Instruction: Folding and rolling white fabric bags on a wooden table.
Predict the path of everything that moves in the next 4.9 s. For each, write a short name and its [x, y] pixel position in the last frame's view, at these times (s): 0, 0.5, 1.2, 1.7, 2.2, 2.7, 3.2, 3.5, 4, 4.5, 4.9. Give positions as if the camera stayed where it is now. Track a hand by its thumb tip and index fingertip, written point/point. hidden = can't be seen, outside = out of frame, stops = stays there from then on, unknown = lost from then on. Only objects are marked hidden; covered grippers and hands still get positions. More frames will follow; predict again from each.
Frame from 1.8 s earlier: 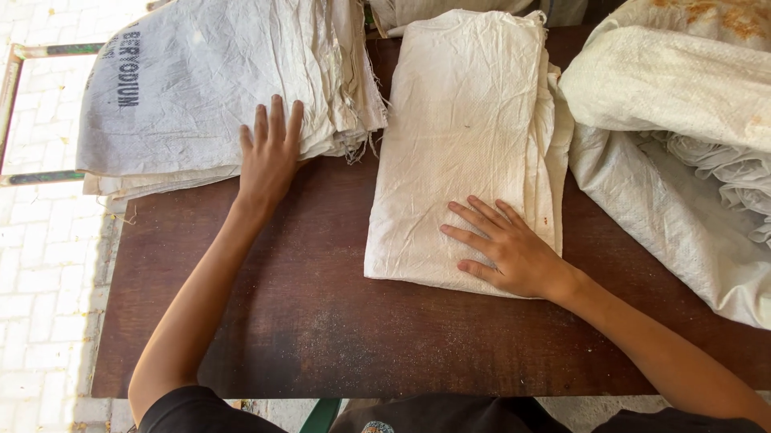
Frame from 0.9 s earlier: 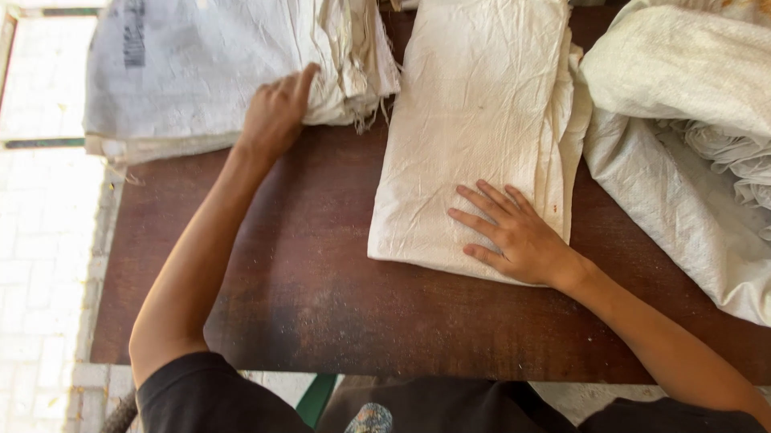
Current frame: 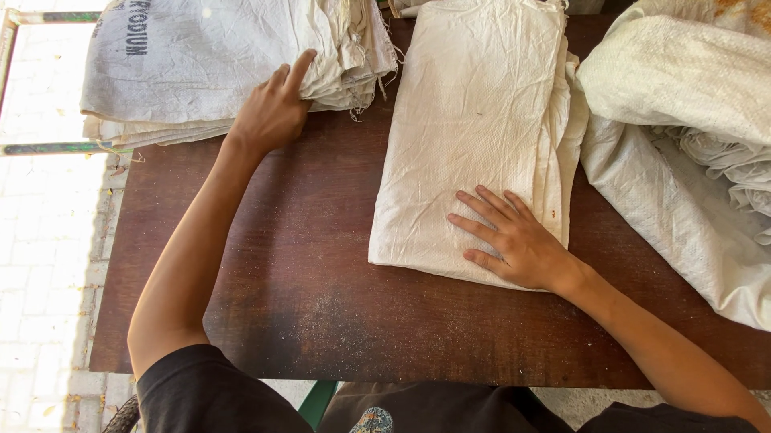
plain cream folded fabric bag: [476, 138] [476, 138] [476, 138] [476, 138] [476, 138] [481, 150] [473, 136] [476, 136] [502, 149] [464, 154] [473, 154]
stack of printed white bags: [235, 63] [236, 60] [216, 42] [219, 75] [236, 118] [232, 108] stops
white bag with text and gear logo: [211, 55] [212, 54] [198, 34] [201, 72] [212, 117] [210, 106] stops
left hand: [311, 99]/[306, 86] [297, 106]/[292, 114] [295, 70]/[281, 61] [278, 159]/[254, 149] [319, 244]/[298, 248] [397, 219]/[371, 145] [403, 263]/[429, 241] [393, 259]/[427, 239] [405, 283]/[466, 259] [388, 258]/[401, 248] [391, 259]/[412, 235]
right hand: [465, 257]/[450, 218] [464, 258]/[449, 218] [467, 259]/[452, 218] [468, 256]/[454, 218] [469, 256]/[455, 216] [505, 280]/[482, 258] [488, 259]/[477, 249] [488, 261]/[492, 249] [532, 278]/[539, 274] [494, 304]/[494, 284] [500, 283]/[495, 269]

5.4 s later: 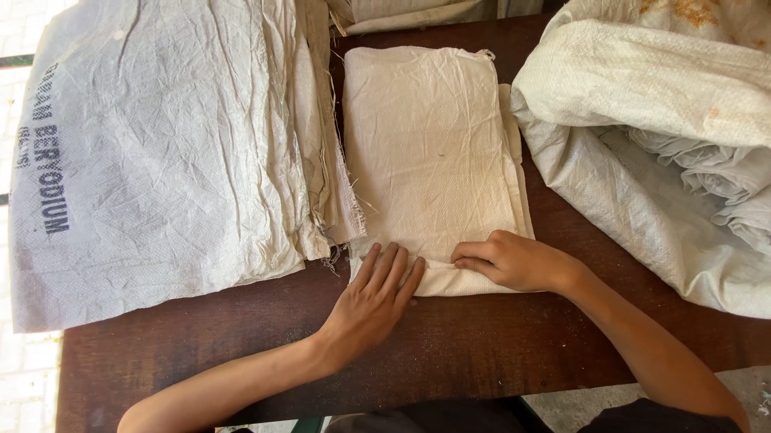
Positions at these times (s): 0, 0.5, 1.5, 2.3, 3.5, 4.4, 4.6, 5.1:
plain cream folded fabric bag: [431, 171] [427, 167] [444, 176] [438, 177] [433, 177] [437, 183] [439, 192] [440, 190]
left hand: [397, 298]/[416, 257] [414, 283]/[401, 264] [417, 295]/[404, 255] [422, 286]/[409, 267] [416, 274]/[391, 246] [410, 272]/[416, 249] [414, 280]/[429, 266] [408, 274]/[430, 262]
right hand: [460, 271]/[457, 270] [449, 295]/[444, 260] [449, 268]/[447, 256] [446, 297]/[456, 261] [441, 273]/[452, 244] [443, 274]/[450, 249] [446, 273]/[453, 253] [452, 282]/[444, 252]

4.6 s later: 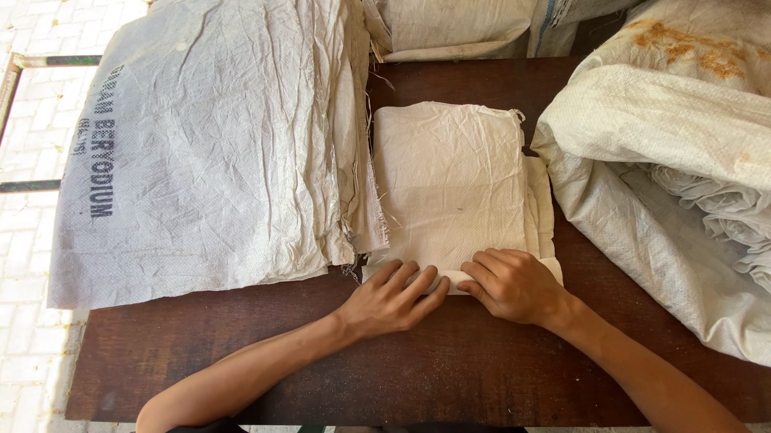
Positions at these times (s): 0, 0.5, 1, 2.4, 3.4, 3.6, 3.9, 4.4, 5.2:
plain cream folded fabric bag: [458, 207] [459, 205] [455, 216] [457, 222] [454, 224] [455, 222] [463, 231] [461, 231] [465, 243]
left hand: [426, 291]/[443, 278] [421, 285]/[443, 274] [423, 288]/[440, 279] [428, 282]/[444, 258] [424, 281]/[441, 259] [424, 280]/[441, 256] [429, 285]/[449, 269] [425, 279]/[443, 256] [428, 278]/[445, 253]
right hand: [458, 287]/[466, 268] [463, 296]/[458, 266] [460, 298]/[458, 274] [450, 298]/[449, 253] [453, 289]/[466, 249] [460, 283]/[464, 250] [458, 286]/[468, 254] [458, 294]/[462, 247] [464, 302]/[463, 253]

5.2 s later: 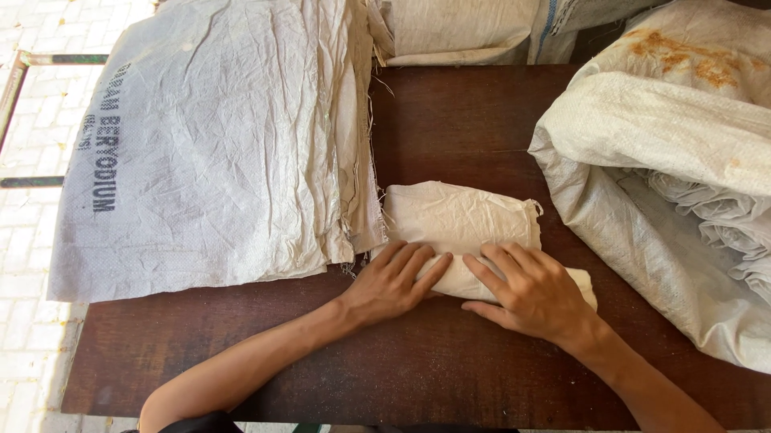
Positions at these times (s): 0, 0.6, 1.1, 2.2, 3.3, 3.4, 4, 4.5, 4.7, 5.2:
plain cream folded fabric bag: [467, 247] [473, 253] [472, 250] [472, 263] stops
left hand: [430, 280]/[447, 255] [430, 290]/[447, 268] [421, 270]/[436, 251] [434, 295]/[439, 236] [429, 304]/[439, 243] [427, 302]/[439, 242] [430, 298]/[441, 237] [433, 299]/[440, 238] [433, 299]/[440, 238] [430, 289]/[437, 235]
right hand: [465, 305]/[465, 256] [475, 290]/[471, 251] [468, 299]/[471, 243] [472, 301]/[481, 239] [493, 305]/[476, 238] [486, 307]/[473, 236] [487, 308]/[476, 235] [487, 308]/[475, 236] [487, 309]/[477, 236] [494, 307]/[481, 231]

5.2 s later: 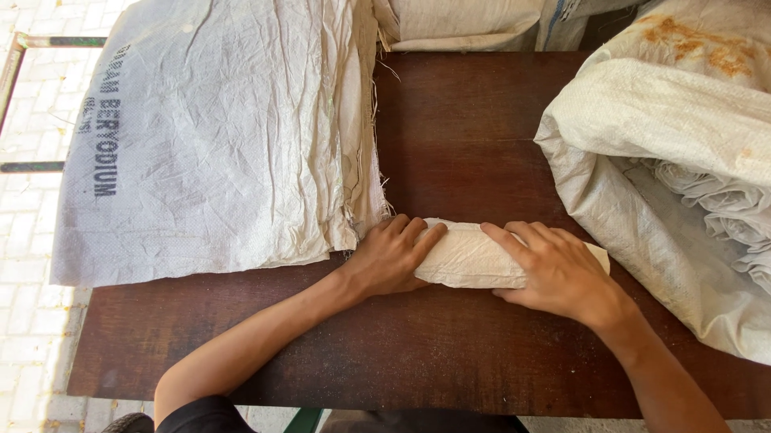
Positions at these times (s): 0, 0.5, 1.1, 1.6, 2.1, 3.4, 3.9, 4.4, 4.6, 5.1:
plain cream folded fabric bag: [477, 256] [483, 257] [483, 257] [482, 258] [484, 259] outside hidden hidden hidden hidden
right hand: [498, 298]/[485, 222] [526, 308]/[491, 224] [516, 304]/[493, 227] [516, 305]/[492, 228] [524, 310]/[492, 230] outside unknown

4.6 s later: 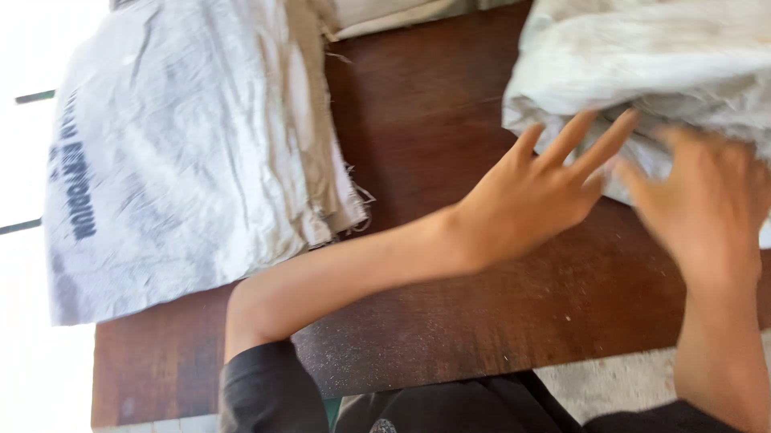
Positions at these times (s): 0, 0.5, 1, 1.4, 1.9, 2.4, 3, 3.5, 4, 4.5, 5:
white bag with text and gear logo: [178, 150] [178, 150] [205, 170] [265, 168] [264, 165] [322, 219] [329, 246] [320, 181] [324, 168] [382, 207] [418, 171]
left hand: [549, 188]/[588, 170] [112, 220]/[114, 208] [94, 227]/[44, 227] [37, 234]/[35, 223] [113, 254]/[82, 216] [169, 259]/[154, 233] [217, 282]/[219, 248] [186, 244]/[197, 237] [184, 231]/[164, 207] [185, 161]/[158, 128] [366, 240]/[362, 208]
right hand: [610, 161]/[654, 136] [279, 214]/[270, 180] [248, 145]/[235, 114] [296, 90]/[262, 68] [330, 103]/[298, 78] [406, 173]/[389, 166] [424, 250]/[391, 256] [434, 167]/[430, 163] [423, 178]/[428, 116] [441, 282]/[438, 261] [425, 260]/[411, 220]

